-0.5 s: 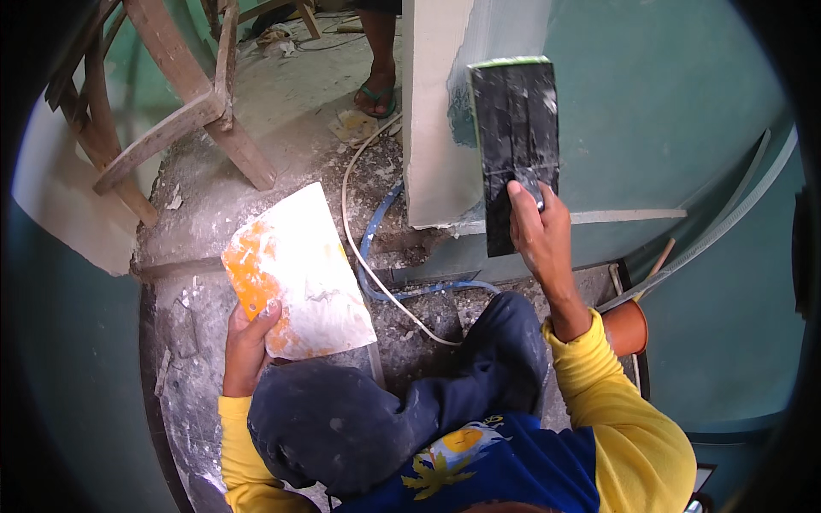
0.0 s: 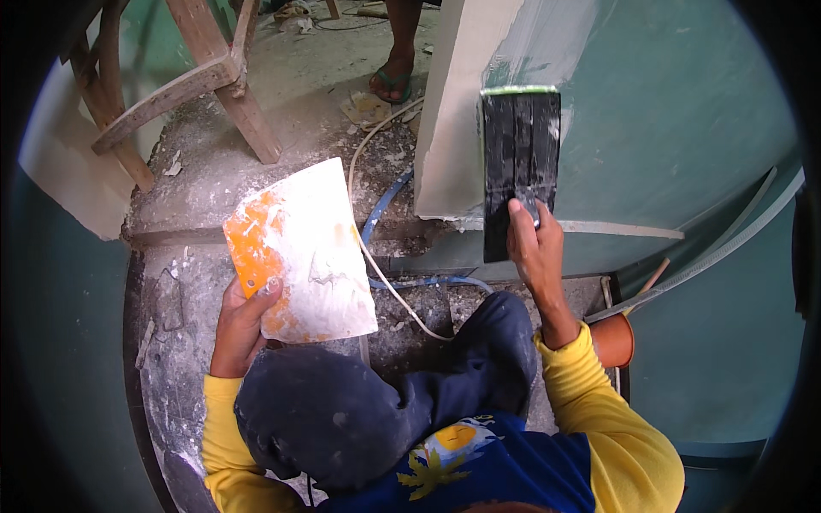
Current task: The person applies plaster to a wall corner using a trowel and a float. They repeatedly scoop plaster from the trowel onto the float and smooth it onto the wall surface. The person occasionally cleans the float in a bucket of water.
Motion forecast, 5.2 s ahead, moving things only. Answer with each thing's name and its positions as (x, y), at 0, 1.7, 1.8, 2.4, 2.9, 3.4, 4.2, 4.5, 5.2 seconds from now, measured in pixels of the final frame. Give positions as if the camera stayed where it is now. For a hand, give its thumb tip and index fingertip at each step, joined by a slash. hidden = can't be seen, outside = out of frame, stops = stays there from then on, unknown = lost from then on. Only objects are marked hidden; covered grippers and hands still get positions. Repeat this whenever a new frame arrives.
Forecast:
black plastering float with green edge: (521, 169) (490, 181) (487, 200) (489, 184) (540, 226) (505, 196) (488, 204) (549, 229) (537, 214)
right hand: (510, 207)/(517, 213) (484, 214)/(498, 228) (485, 231)/(499, 241) (484, 213)/(494, 224) (529, 247)/(539, 260) (500, 227)/(519, 238) (485, 232)/(502, 238) (538, 249)/(549, 255) (532, 242)/(546, 253)

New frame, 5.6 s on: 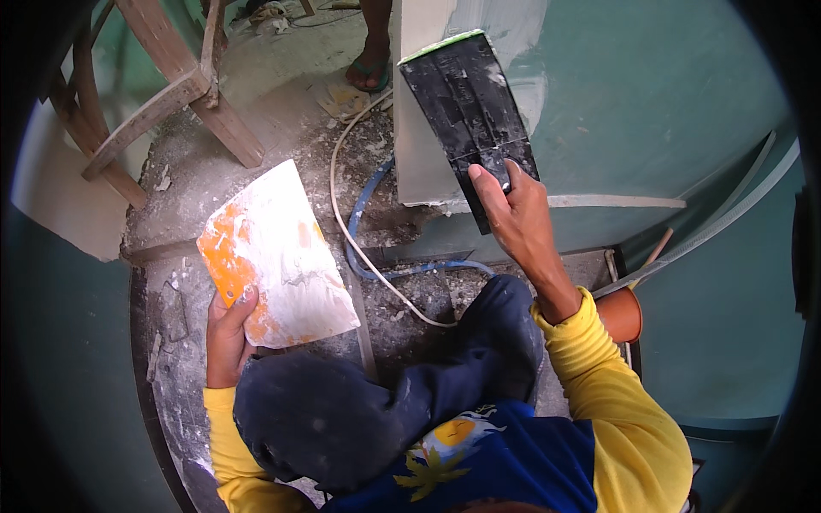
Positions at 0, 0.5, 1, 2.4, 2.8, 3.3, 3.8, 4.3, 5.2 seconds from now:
black plastering float with green edge: (472, 126) (513, 187) (528, 186) (407, 280) (422, 243) (425, 138) (418, 253) (411, 255) (414, 225)
orange plaster-covered scraper: (276, 260) (278, 261) (277, 263) (283, 274) (293, 267) stops
left hand: (252, 291)/(253, 263) (253, 290)/(254, 264) (248, 289)/(251, 267) (254, 278)/(276, 268) (264, 273)/(285, 263) (268, 274)/(288, 265) stops
right hand: (479, 172)/(499, 191) (509, 220)/(529, 233) (533, 219)/(543, 224) (366, 319)/(385, 321) (380, 282)/(398, 293) (381, 223)/(388, 235) (374, 282)/(395, 294) (372, 283)/(388, 294) (370, 260)/(385, 271)

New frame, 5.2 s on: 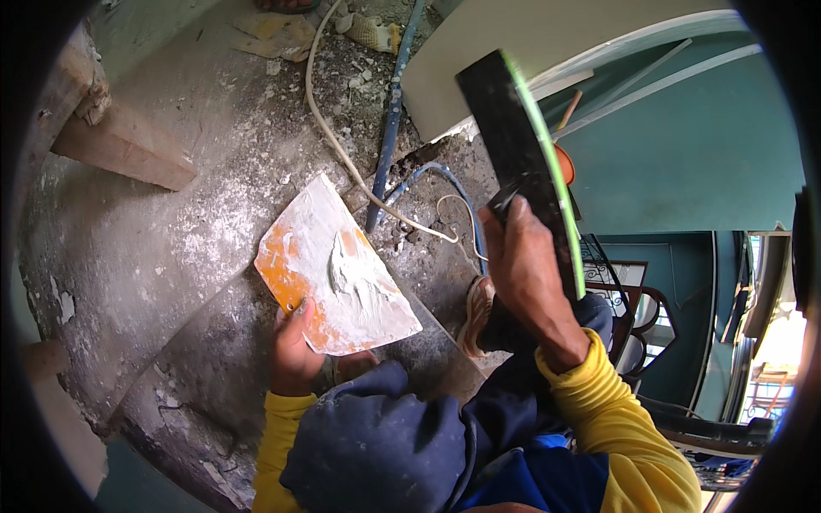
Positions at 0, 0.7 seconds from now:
black plastering float with green edge: (526, 169) (498, 187)
right hand: (487, 216)/(506, 221) (459, 225)/(479, 227)

